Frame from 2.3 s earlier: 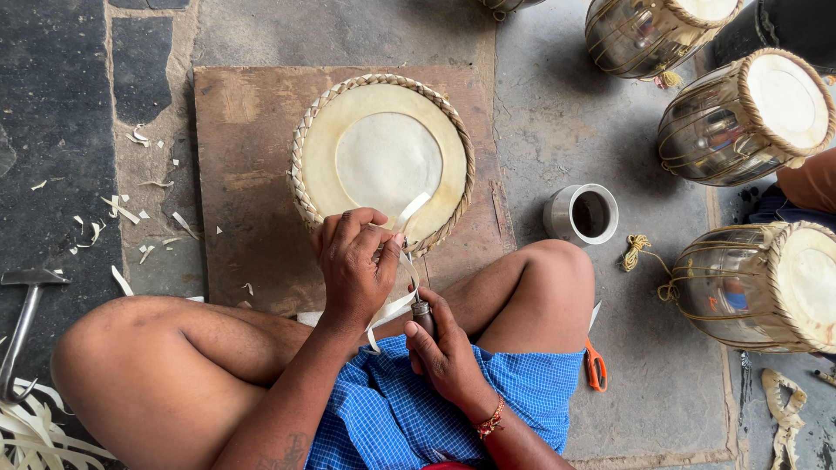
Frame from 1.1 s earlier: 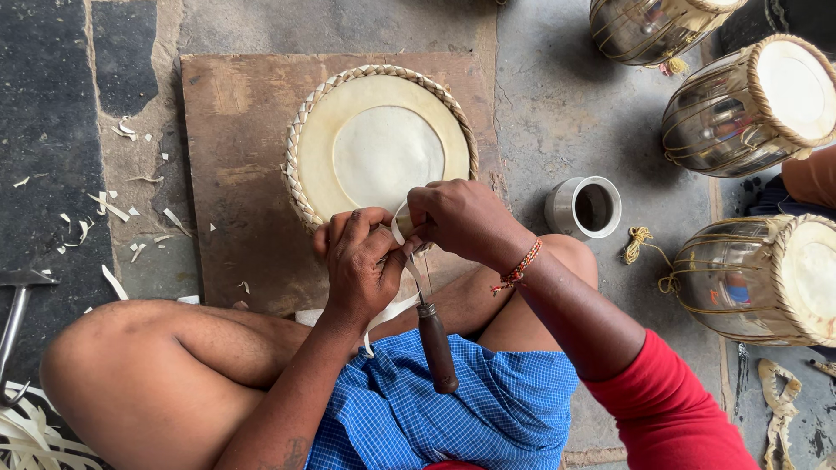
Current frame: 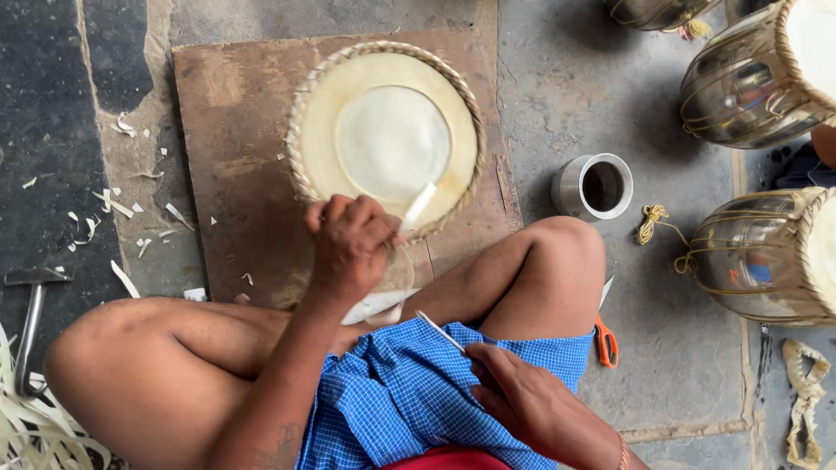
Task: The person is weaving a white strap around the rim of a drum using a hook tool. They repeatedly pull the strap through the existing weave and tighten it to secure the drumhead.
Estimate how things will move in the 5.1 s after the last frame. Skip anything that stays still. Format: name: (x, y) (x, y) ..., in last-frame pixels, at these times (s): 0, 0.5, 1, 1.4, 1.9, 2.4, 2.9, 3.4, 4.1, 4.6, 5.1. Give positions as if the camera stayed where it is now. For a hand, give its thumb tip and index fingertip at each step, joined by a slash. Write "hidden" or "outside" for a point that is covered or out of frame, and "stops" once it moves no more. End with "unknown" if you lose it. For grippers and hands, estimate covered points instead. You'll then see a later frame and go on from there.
metal drum with braided rim: (387, 140) (375, 140) (371, 129) (369, 126) (378, 129) (382, 130) (367, 123) (372, 208) (358, 190) stops
wooden-handled hook tool: (470, 358) (434, 330) (434, 330) (434, 330) (434, 330) (434, 330) (435, 327) (466, 270) (408, 192) (405, 190) (387, 192)
white strap: (415, 211) (413, 206) (416, 204) (408, 238) (449, 271) (415, 298) (376, 241) (254, 95) (324, 84) (320, 77) (304, 83)
left hand: (403, 234)/(397, 232) (407, 224)/(398, 220) (406, 224)/(399, 217) (397, 228)/(398, 213) (394, 237)/(396, 214) (386, 239)/(394, 220) (377, 220)/(385, 214) (350, 112)/(324, 132) (351, 112)/(336, 121) (347, 108)/(336, 123) (341, 111)/(334, 126)
right hand: (470, 390)/(467, 351) (433, 308)/(423, 296) (422, 242)/(425, 237) (469, 229)/(451, 252) (515, 272)/(484, 305) (412, 263)/(417, 273) (458, 305)/(456, 301) (468, 302)/(467, 254) (431, 223)/(430, 183) (429, 222)/(429, 186) (428, 209)/(401, 190)

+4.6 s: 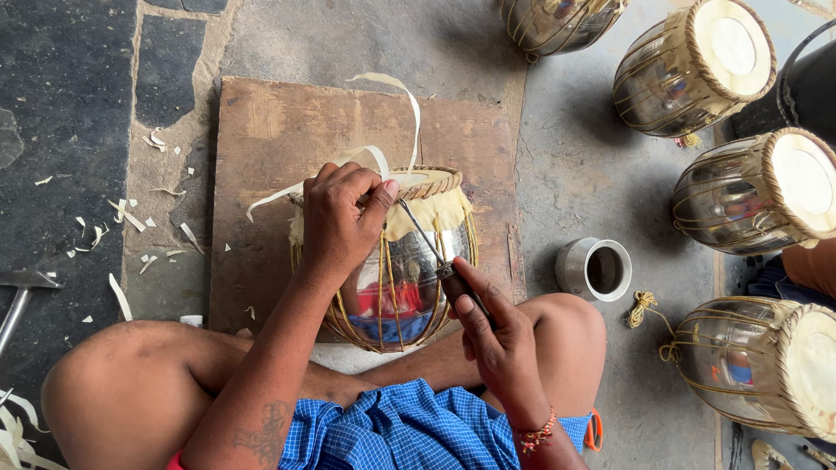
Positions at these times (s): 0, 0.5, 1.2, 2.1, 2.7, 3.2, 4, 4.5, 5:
metal drum with braided rim: (389, 255) (392, 259) (403, 241) (437, 281) (439, 278) (440, 283) stops
wooden-handled hook tool: (451, 278) (438, 283) (436, 302) (480, 414) stops
white strap: (372, 153) (356, 157) (355, 183) (405, 274) (494, 384) (465, 274) (432, 298) stops
left hand: (394, 184)/(378, 194) (388, 187)/(377, 197) (414, 226)/(403, 231) (454, 323)/(461, 315) (458, 334)/(463, 320) (469, 331)/(460, 301) (476, 344)/(477, 327) (472, 344)/(470, 328) (464, 346)/(456, 341)
right hand: (459, 302)/(459, 264) (461, 291)/(432, 265) (419, 328)/(438, 285) (522, 412)/(501, 404) (539, 449)/(517, 437) (485, 309)/(487, 301) (476, 347)/(510, 298) (481, 346)/(509, 301) (489, 348)/(513, 305)

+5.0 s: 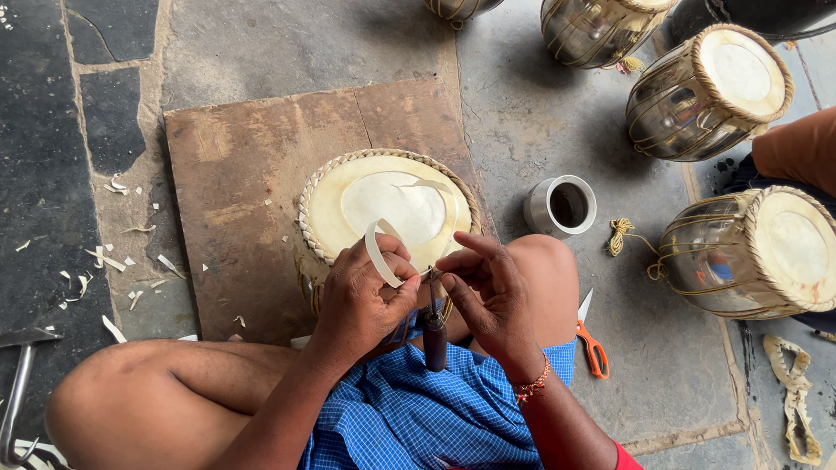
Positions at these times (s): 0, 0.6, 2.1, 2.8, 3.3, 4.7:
metal drum with braided rim: (388, 228) (384, 224) (381, 220) (379, 218) (371, 216) (378, 212)
wooden-handled hook tool: (434, 333) (434, 333) (434, 333) (434, 333) (421, 273) (418, 369)
white strap: (375, 248) (378, 258) (382, 261) (383, 261) (369, 152) (412, 252)
left hand: (418, 283)/(408, 278) (410, 289)/(400, 283) (423, 286)/(410, 279) (430, 279)/(417, 274) (393, 194)/(378, 183) (394, 221)/(382, 207)
right hand: (443, 280)/(457, 237) (439, 281)/(443, 247) (429, 277)/(433, 241) (462, 279)/(474, 257) (415, 283)/(403, 242) (427, 292)/(448, 292)

